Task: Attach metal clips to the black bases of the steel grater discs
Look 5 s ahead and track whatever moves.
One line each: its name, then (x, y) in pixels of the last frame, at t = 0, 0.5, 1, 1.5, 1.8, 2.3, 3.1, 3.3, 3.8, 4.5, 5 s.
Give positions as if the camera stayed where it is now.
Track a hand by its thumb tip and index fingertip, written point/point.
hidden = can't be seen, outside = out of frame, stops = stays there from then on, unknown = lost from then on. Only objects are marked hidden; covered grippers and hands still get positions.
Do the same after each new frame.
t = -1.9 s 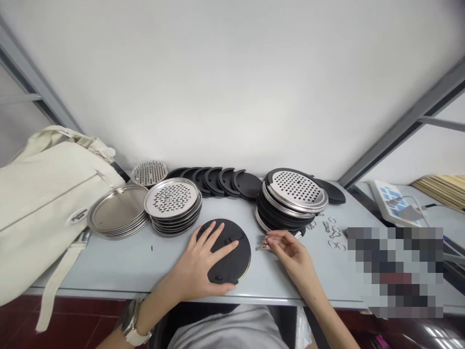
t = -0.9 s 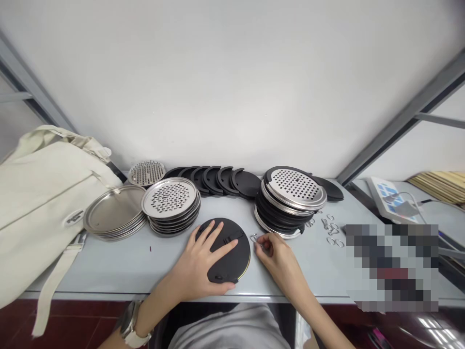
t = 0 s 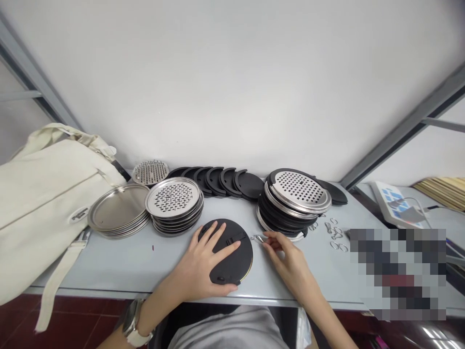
small metal clip: (259, 238) (266, 238) (249, 231) (246, 230) stops
right hand: (266, 242)/(263, 237) (269, 241)/(269, 246) (254, 234)/(250, 230) (251, 230)/(245, 229) (249, 231)/(242, 229) (248, 232)/(241, 229) (250, 234)/(242, 230) (249, 233)/(241, 229) (250, 232)/(241, 228) (250, 238)/(241, 231) (249, 238)/(241, 231)

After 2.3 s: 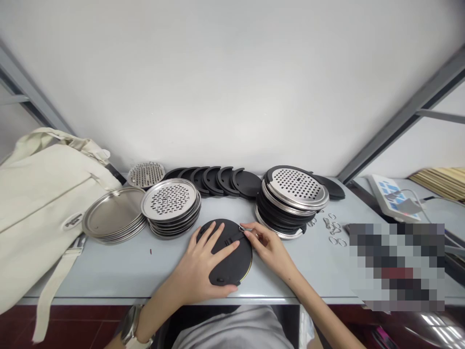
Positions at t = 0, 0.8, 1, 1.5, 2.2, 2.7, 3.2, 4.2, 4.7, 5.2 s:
right hand: (246, 231)/(239, 228) (248, 233)/(240, 229) (247, 233)/(240, 228) (248, 232)/(240, 228) (248, 237)/(240, 231) (248, 238)/(239, 231) (250, 236)/(244, 226) (248, 238)/(244, 237) (247, 241)/(241, 231) (250, 241)/(244, 233)

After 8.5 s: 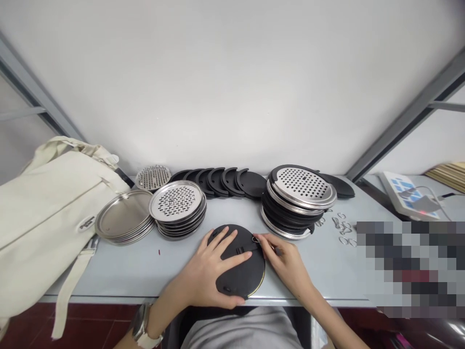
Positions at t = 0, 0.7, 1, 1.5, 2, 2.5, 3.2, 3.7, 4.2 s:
left hand: (236, 302)/(250, 254) (237, 301)/(251, 253) (237, 301)/(251, 253) (238, 300)/(251, 252) (238, 300)/(251, 253) (244, 303)/(244, 238) (248, 253)/(263, 237) (248, 253)/(263, 240) (248, 252)/(264, 242)
right hand: (260, 238)/(254, 243) (263, 250)/(270, 262) (261, 247)/(270, 262) (261, 249)/(271, 261) (261, 250)/(273, 262) (261, 253)/(269, 263) (261, 252)/(260, 260) stops

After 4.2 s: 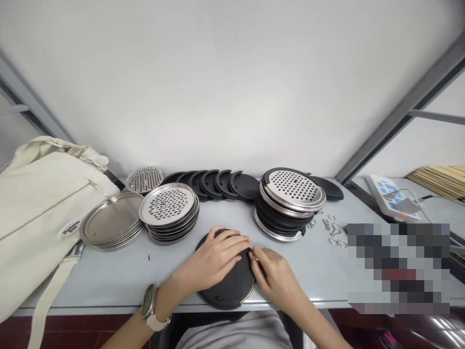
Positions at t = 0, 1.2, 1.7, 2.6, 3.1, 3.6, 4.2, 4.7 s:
right hand: (253, 257)/(251, 263) (253, 255)/(250, 261) (254, 253)/(252, 262) (254, 255)/(255, 266) (257, 257)/(260, 268) (256, 256)/(260, 270) (256, 257)/(253, 262) (254, 258)/(250, 264)

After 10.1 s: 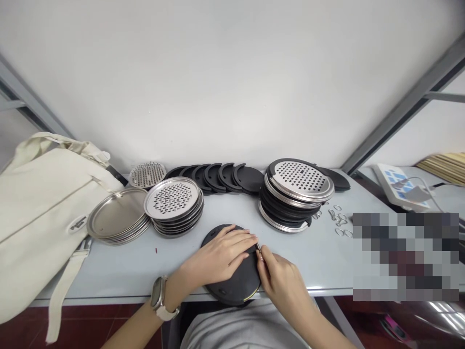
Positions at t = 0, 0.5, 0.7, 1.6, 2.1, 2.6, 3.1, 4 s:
left hand: (246, 254)/(263, 242) (246, 255)/(263, 243) (246, 254)/(262, 242) (246, 254)/(265, 244) (246, 254)/(266, 245) (246, 254)/(261, 237) (244, 248)/(257, 235) (245, 254)/(257, 243)

